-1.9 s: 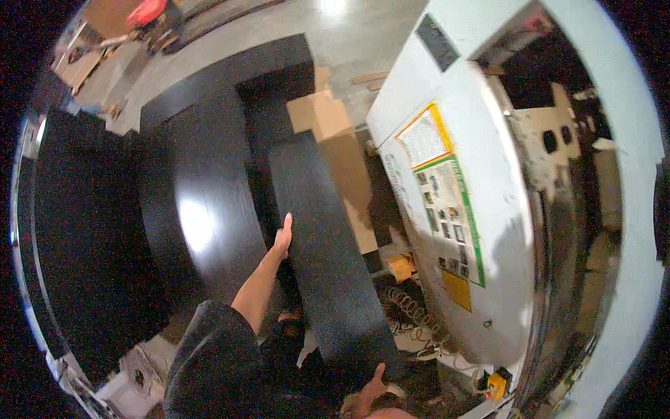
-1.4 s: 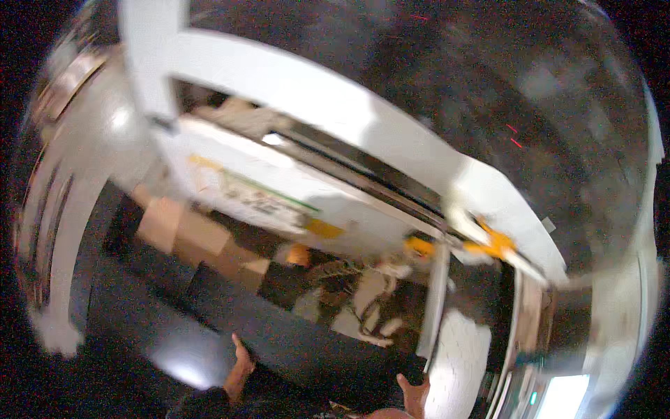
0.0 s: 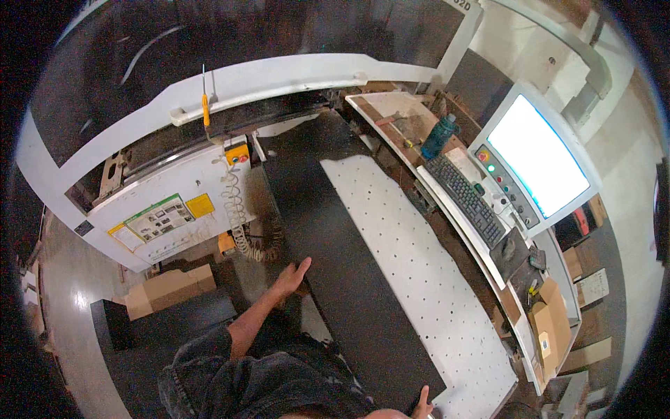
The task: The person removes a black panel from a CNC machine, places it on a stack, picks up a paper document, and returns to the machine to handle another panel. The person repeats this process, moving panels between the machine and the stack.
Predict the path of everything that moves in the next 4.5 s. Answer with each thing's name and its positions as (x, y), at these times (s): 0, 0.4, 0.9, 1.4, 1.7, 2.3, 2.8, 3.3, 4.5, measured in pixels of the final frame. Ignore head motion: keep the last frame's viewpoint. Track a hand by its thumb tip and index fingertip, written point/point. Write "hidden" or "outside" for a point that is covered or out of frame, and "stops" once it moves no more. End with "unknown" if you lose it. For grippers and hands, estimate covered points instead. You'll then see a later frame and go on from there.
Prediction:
stack of long black panels: (345, 272) (348, 246) (317, 236) stops
long black panel: hidden hidden (336, 231) (317, 219) (325, 219) (377, 250) (370, 244) (354, 214) (359, 159)
left hand: (307, 260)/(303, 266) (318, 228)/(299, 245) (281, 163)/(271, 157) (261, 151)/(257, 148) (247, 140)/(249, 143) (295, 102)/(297, 101) (281, 92)/(285, 98) (287, 100)/(283, 112) (290, 130)/(286, 128)
right hand: (421, 384)/(421, 393) (432, 346)/(432, 353) (415, 358)/(431, 363) (405, 382)/(417, 389) (423, 405)/(425, 406) (509, 352)/(485, 348) (499, 340)/(484, 335) (493, 377)/(480, 374) (434, 283)/(437, 282)

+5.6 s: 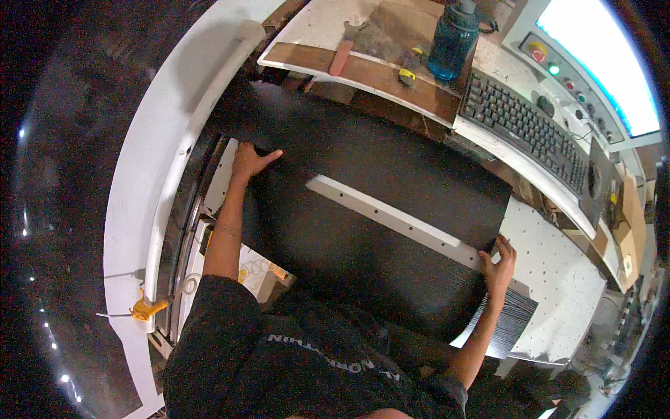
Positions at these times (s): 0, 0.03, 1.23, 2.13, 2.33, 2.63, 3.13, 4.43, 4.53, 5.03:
long black panel: (387, 162) (386, 163) (354, 146) (346, 132) (334, 134) (277, 148) stops
yellow air blow gun: (148, 308) (148, 308) (148, 308) (148, 308) (148, 308) (148, 308) (148, 308) (149, 299) (148, 296) (299, 286)
left hand: (279, 153)/(253, 131) (280, 152)/(253, 131) (253, 136)/(226, 131) (272, 128)/(246, 119) (264, 140)/(254, 131) (284, 264)/(282, 257) (274, 260)/(270, 250) (157, 296)/(142, 307) (154, 301)/(147, 302) (286, 293)/(288, 288)
right hand: (484, 255)/(498, 239) (484, 253)/(498, 237) (460, 230)/(478, 206) (463, 214)/(480, 201) (467, 215)/(480, 204) (418, 233)/(421, 232) (317, 241)/(312, 232) (319, 237)/(317, 231) (319, 236)/(319, 228) (440, 207)/(441, 197)

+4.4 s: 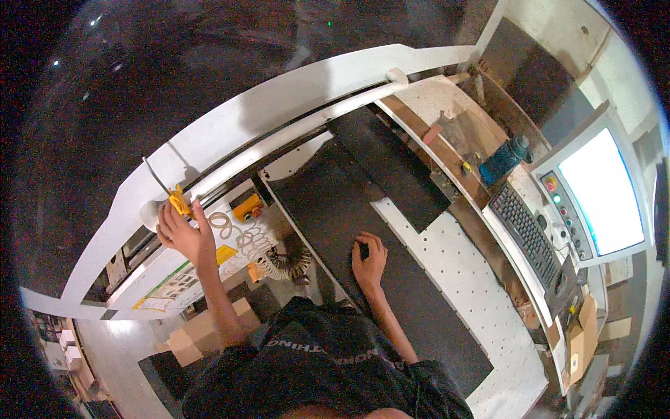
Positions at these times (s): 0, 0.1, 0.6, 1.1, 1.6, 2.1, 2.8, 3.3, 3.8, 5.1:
yellow air blow gun: (179, 201) (176, 199) (318, 276) (285, 238) (264, 210) (355, 235) (368, 245) (371, 246) stops
left hand: (193, 204)/(168, 201) (183, 206)/(171, 202) (306, 276)/(305, 274) (291, 241)/(285, 243) (274, 219)/(266, 216) (356, 236)/(361, 240) (372, 246)/(375, 249) (374, 249)/(375, 246) (374, 250)/(375, 248) (372, 250)/(373, 253)
right hand: (357, 245)/(360, 239) (358, 244)/(361, 238) (448, 264)/(451, 258) (418, 256)/(422, 250) (393, 251)/(396, 245) stops

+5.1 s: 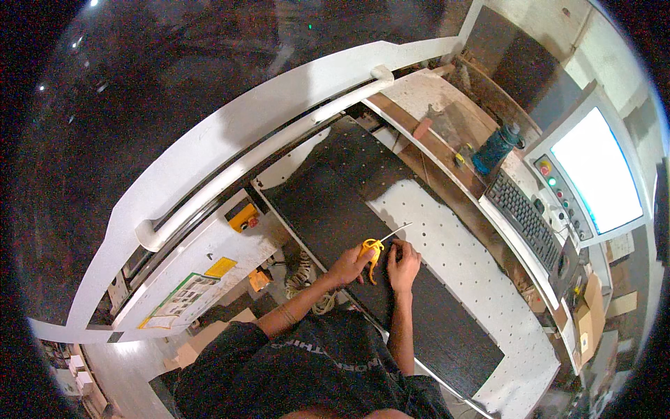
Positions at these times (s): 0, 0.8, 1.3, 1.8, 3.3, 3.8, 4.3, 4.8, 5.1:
long black panel: (346, 135) (346, 135) (346, 135) (346, 135) (346, 135) (346, 135) (346, 135) (346, 135) (423, 210)
yellow air blow gun: (372, 250) (354, 259) (308, 272) (280, 226) (347, 254) (373, 261) (322, 208) (427, 272) (339, 200)
left hand: (372, 250)/(373, 253) (354, 263)/(357, 263) (310, 280)/(305, 281) (290, 239)/(275, 232) (351, 257)/(352, 251) (379, 262)/(378, 268) (331, 221)/(317, 215) (420, 281)/(414, 281) (349, 210)/(343, 206)
right hand: (394, 248)/(397, 244) (429, 268)/(434, 260) (480, 336)/(487, 333) (463, 307)/(469, 301) (449, 280)/(452, 274) (456, 282)/(464, 276) (468, 285)/(471, 279) (481, 285)/(489, 281) (488, 283)/(498, 282)

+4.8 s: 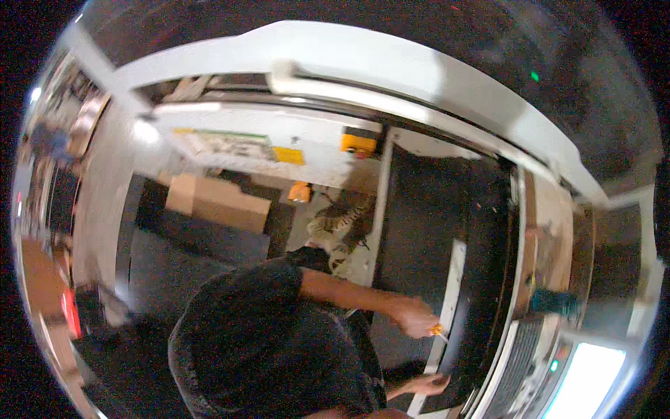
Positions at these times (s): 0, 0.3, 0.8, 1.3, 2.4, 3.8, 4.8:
long black panel: (484, 283) (481, 288) (486, 288) (477, 312) (461, 294) (379, 413) outside
yellow air blow gun: (435, 330) (441, 215) (445, 280) (328, 40) (334, 65) (370, 95) (370, 95)
left hand: (426, 331)/(421, 326) (442, 230)/(441, 222) (434, 288)/(431, 281) (343, 44)/(341, 37) (355, 86)/(344, 58) (377, 383)/(378, 380) outside
right hand: (443, 377)/(449, 380) (448, 380)/(451, 387) (429, 404)/(426, 410) (425, 398)/(428, 406) (446, 395)/(455, 398) outside outside

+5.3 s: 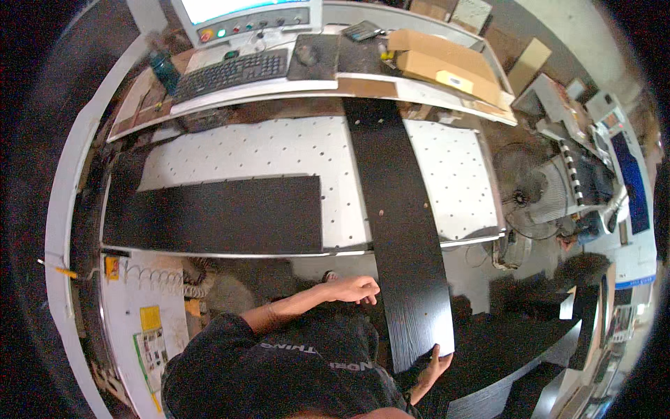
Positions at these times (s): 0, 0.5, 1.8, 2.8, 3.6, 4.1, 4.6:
long black panel: (403, 225) (370, 194) stops
long black panel: hidden hidden (190, 238) (172, 216) (166, 162) stops
left hand: (377, 288)/(375, 292) (282, 258)/(288, 262) (219, 266)/(246, 278) (162, 243)/(161, 242) (148, 197)/(138, 194) (156, 190)/(140, 189) (149, 186)/(134, 189)
right hand: (439, 345)/(450, 342) (427, 269)/(439, 258) (364, 263)/(358, 244) (275, 240)/(291, 233) (240, 161)/(249, 154) (242, 178)/(242, 153) (225, 173)/(227, 149)

